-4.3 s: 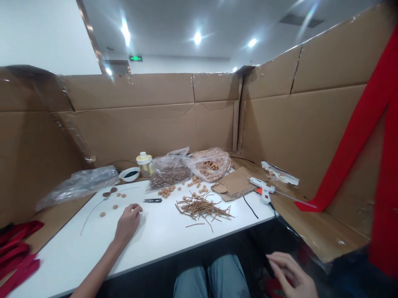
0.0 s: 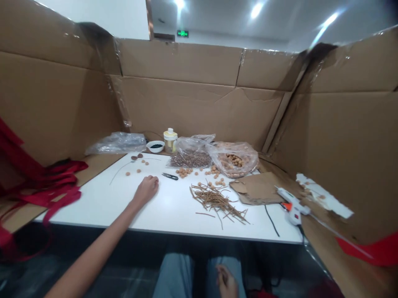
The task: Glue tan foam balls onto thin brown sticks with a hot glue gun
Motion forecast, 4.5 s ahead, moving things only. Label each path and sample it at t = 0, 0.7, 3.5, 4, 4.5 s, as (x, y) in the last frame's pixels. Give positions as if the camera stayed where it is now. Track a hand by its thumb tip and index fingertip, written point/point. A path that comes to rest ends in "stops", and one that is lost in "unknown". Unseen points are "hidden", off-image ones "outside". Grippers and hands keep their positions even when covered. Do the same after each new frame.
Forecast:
white hot glue gun with orange trigger: (294, 205) (294, 205) (286, 190) (290, 184) (297, 183)
left hand: (161, 185)/(164, 186) (162, 185)/(164, 185) (209, 196)/(201, 161) (202, 181)/(203, 177) (202, 181)/(203, 178)

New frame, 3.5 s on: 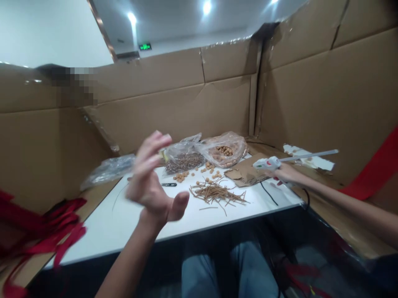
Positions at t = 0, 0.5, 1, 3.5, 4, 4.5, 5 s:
white hot glue gun with orange trigger: (269, 166) (271, 160) (275, 157) (269, 162) (271, 161) (260, 163) (253, 165)
left hand: (184, 189)/(169, 161) (194, 181)/(194, 177) stops
right hand: (265, 172)/(266, 171) (262, 167)/(268, 174) (264, 160)/(268, 169) (257, 165)/(258, 171) (257, 166)/(264, 174) (246, 173)/(254, 178) (243, 182)/(248, 183)

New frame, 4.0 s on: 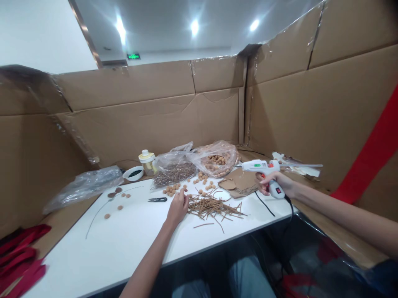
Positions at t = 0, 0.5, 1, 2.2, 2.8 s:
white hot glue gun with orange trigger: (266, 171) (258, 174) (252, 177) (249, 184) (250, 184)
right hand: (252, 176)/(260, 184) (245, 185)/(253, 190) (243, 196)/(248, 197) (246, 210)/(252, 208) (245, 211)/(251, 209)

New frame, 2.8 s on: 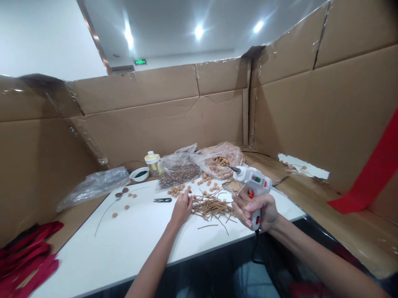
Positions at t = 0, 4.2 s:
white hot glue gun with orange trigger: (255, 185) (217, 208)
left hand: (191, 197)/(193, 194) (239, 238)/(234, 240)

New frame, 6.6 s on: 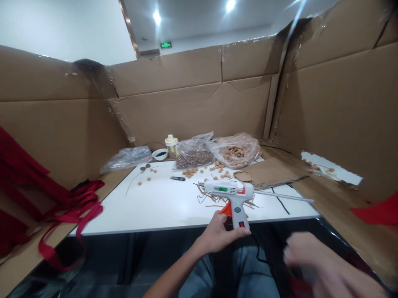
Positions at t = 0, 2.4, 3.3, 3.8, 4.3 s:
white hot glue gun with orange trigger: (235, 195) (281, 153) (296, 166) (285, 158) (282, 159)
left hand: (251, 232)/(246, 226) (216, 175)/(215, 181) stops
right hand: (275, 233)/(269, 229) (269, 152)/(270, 160) (301, 158)/(283, 182) (287, 150)/(276, 174) (270, 156)/(278, 171)

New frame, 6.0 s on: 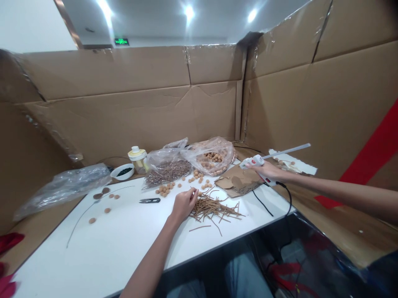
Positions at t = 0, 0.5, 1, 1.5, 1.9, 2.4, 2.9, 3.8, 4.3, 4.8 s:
white hot glue gun with orange trigger: (257, 165) (266, 158) (276, 170) (277, 176) (274, 177) (267, 177) (230, 179) (224, 195) (227, 203) (227, 201)
left hand: (197, 191)/(196, 199) (197, 191)/(196, 199) (197, 192)/(196, 199) (196, 192)/(195, 200) (196, 192)/(195, 200) (197, 192)/(196, 199) (230, 218)/(233, 219) (230, 229)/(227, 218) (231, 231)/(217, 222) (230, 218)/(231, 208)
right hand: (246, 165)/(254, 174) (261, 148)/(265, 174) (274, 155)/(294, 190) (275, 160)/(300, 201) (271, 163)/(296, 205) (263, 165)/(264, 200) (234, 167)/(222, 195) (217, 213)/(217, 211) (221, 226)/(218, 218) (223, 225)/(227, 223)

